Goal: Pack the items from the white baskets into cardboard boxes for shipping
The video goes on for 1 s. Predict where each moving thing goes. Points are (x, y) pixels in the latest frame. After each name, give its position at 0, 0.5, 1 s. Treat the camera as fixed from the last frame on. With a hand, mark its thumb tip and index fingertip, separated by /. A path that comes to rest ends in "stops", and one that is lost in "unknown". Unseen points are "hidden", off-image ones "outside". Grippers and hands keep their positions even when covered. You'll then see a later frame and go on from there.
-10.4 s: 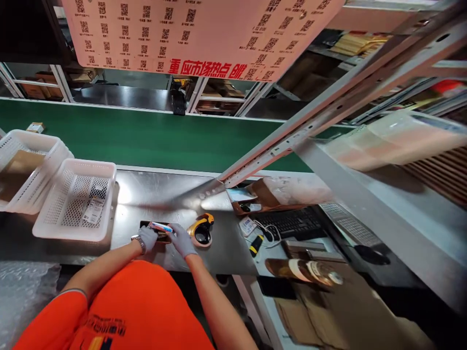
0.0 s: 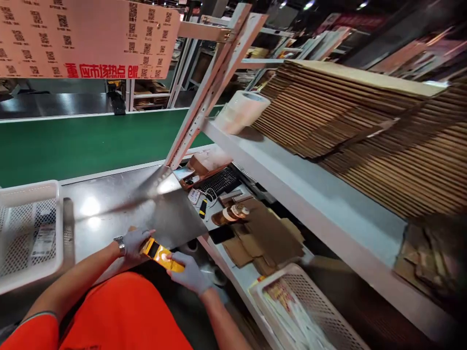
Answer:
small brown cardboard box: (144, 249) (127, 241) (119, 245)
yellow tape dispenser: (162, 256) (154, 247) (129, 242)
left hand: (146, 259)/(157, 236) (118, 250)/(124, 232) (111, 256)/(118, 227)
right hand: (168, 270)/(164, 259) (160, 259)/(152, 248) (134, 251)/(129, 243)

